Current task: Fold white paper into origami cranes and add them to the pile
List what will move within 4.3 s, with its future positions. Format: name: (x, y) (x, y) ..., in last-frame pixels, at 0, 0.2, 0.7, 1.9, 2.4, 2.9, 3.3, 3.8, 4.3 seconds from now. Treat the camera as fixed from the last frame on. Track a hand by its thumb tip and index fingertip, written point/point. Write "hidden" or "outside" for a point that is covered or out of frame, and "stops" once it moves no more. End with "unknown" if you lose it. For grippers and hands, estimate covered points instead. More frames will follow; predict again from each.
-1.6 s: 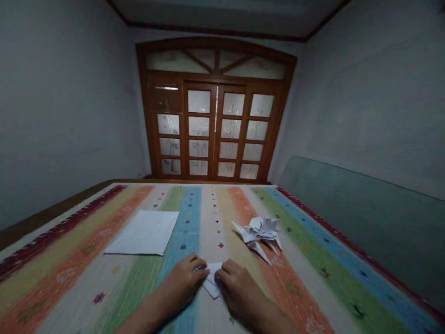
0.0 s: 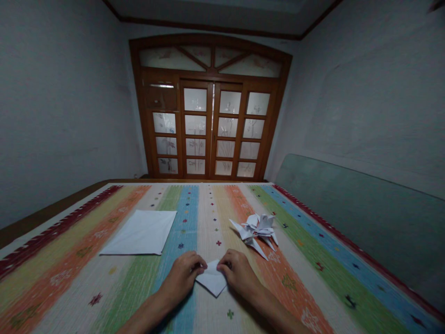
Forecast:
white origami paper crane: (213, 277) (212, 277) (213, 277) (211, 273) (211, 261) (210, 267) (207, 267) stops
left hand: (199, 269)/(206, 270) (199, 268)/(204, 273) (202, 273)/(203, 276) (204, 267)/(204, 271) (200, 264)/(203, 271) (201, 278)/(202, 280) (197, 272)/(202, 275) (195, 276)/(198, 260) (200, 268)/(200, 261)
right hand: (220, 267)/(218, 269) (220, 267)/(219, 268) (221, 267)/(222, 265) (220, 267)/(213, 258) (221, 265)/(214, 272) (215, 280)/(215, 280) (215, 273)/(211, 266) (217, 276)/(209, 250) (215, 276)/(212, 269)

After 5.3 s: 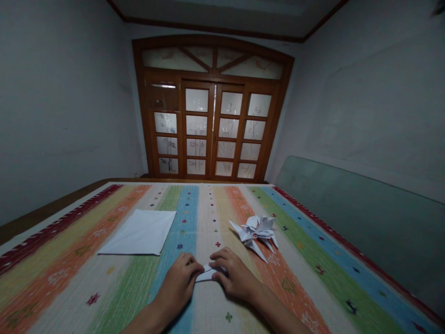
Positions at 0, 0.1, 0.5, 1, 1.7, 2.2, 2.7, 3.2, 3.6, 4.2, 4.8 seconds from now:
left hand: (198, 270)/(205, 275) (198, 270)/(205, 276) (200, 269)/(201, 275) (200, 273)/(204, 277) (202, 279)/(208, 271) (205, 279)/(208, 278) (206, 275)/(210, 280) (204, 275)/(210, 271) (203, 278)/(207, 263) (194, 270)/(201, 275) (179, 278)/(195, 278)
right hand: (214, 277)/(207, 269) (213, 277)/(207, 272) (212, 276)/(209, 274) (216, 276)/(210, 274) (216, 278)/(211, 265) (214, 279)/(213, 277) (215, 275)/(210, 273) (214, 271)/(212, 272) (216, 263)/(208, 261) (212, 265)/(210, 267) (211, 279)/(208, 275)

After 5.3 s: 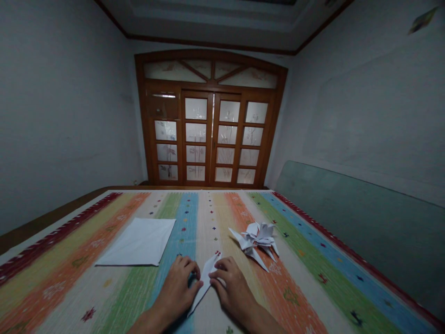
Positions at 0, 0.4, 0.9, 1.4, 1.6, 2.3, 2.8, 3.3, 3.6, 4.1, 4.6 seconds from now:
white origami paper crane: (206, 277) (207, 278) (205, 276) (206, 276) (207, 277) (208, 278) (207, 281) (209, 281) (208, 281) (208, 269) (209, 263)
left hand: (200, 283)/(200, 280) (201, 280)/(204, 275) (202, 276)/(202, 261) (206, 267)/(199, 255) (205, 271)/(205, 267) (206, 279)/(205, 269) (210, 278)/(203, 275) (211, 276)/(207, 277) (209, 276)/(204, 262) (206, 268)/(205, 270) (208, 273)/(208, 273)
right hand: (214, 280)/(207, 280) (216, 278)/(219, 272) (211, 275)/(211, 263) (209, 271)/(213, 260) (212, 272)/(209, 273) (213, 278)/(208, 270) (209, 281)/(206, 275) (208, 273)/(211, 276) (209, 273)/(213, 262) (210, 269)/(209, 272) (209, 274)/(209, 278)

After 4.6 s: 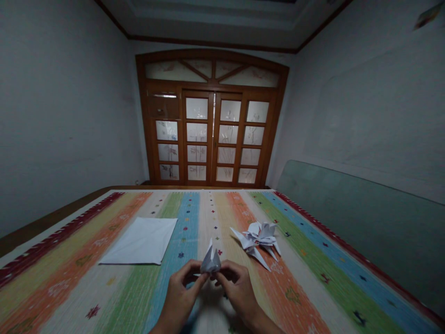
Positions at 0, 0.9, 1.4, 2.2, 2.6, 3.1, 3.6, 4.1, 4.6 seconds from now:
white origami paper crane: (211, 262) (210, 270) (208, 269) (206, 276) (210, 277) (210, 280) (209, 287) stops
left hand: (210, 272)/(210, 272) (214, 281)/(214, 275) (207, 280)/(207, 266) (212, 280)/(204, 292) (212, 280)/(211, 289) (209, 274)/(206, 270) (207, 284)/(206, 277) (197, 286)/(202, 294) (198, 289)/(200, 297)
right hand: (211, 273)/(211, 277) (209, 273)/(210, 282) (218, 272)/(216, 268) (211, 282)/(209, 287) (218, 278)/(216, 284) (215, 278)/(212, 278) (214, 286)/(210, 288) (217, 287)/(210, 289) (214, 288)/(208, 281)

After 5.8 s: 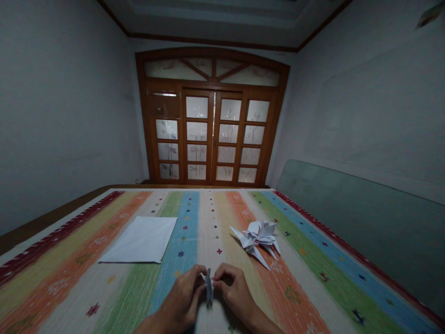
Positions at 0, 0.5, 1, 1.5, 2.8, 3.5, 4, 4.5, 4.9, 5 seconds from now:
white origami paper crane: (209, 285) (210, 280) (208, 277) (210, 280) (210, 289) (209, 298) stops
left hand: (202, 287)/(210, 280) (209, 282)/(212, 272) (210, 277)/(206, 278) (211, 284)/(207, 283) (210, 280)/(209, 280) (204, 278)/(213, 275) (204, 283)/(208, 289) (207, 279)/(208, 288) (204, 280)/(208, 286) (201, 280)/(205, 286)
right hand: (211, 281)/(213, 285) (210, 277)/(214, 279) (222, 276)/(213, 265) (223, 276)/(216, 277) (217, 280)/(215, 280) (212, 288)/(209, 283) (211, 286)/(211, 285) (209, 284)/(210, 285) (211, 286)/(209, 285) (210, 288)/(208, 278)

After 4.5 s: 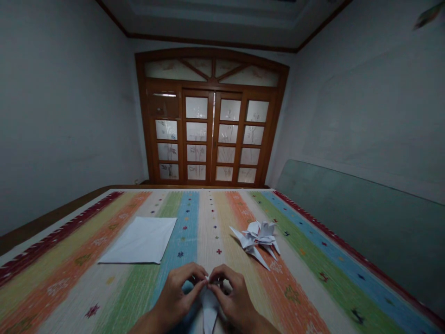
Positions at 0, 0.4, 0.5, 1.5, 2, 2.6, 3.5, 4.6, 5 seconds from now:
white origami paper crane: (209, 301) (208, 301) (208, 301) (253, 238) (251, 238) (213, 267) (212, 275) (213, 269) (213, 269)
left hand: (206, 280)/(208, 288) (204, 280)/(207, 287) (201, 281)/(205, 286) (186, 251)/(186, 259) (187, 256)/(188, 257) (206, 276)/(204, 266) (210, 284)/(207, 290) (208, 280)/(209, 285) (207, 280)/(210, 284)
right hand: (209, 285)/(210, 285) (211, 287)/(209, 285) (210, 288)/(208, 279) (259, 229)/(260, 229) (256, 230)/(257, 228) (218, 263)/(222, 262) (216, 278)/(213, 283) (209, 286)/(208, 290) (206, 286)/(206, 289)

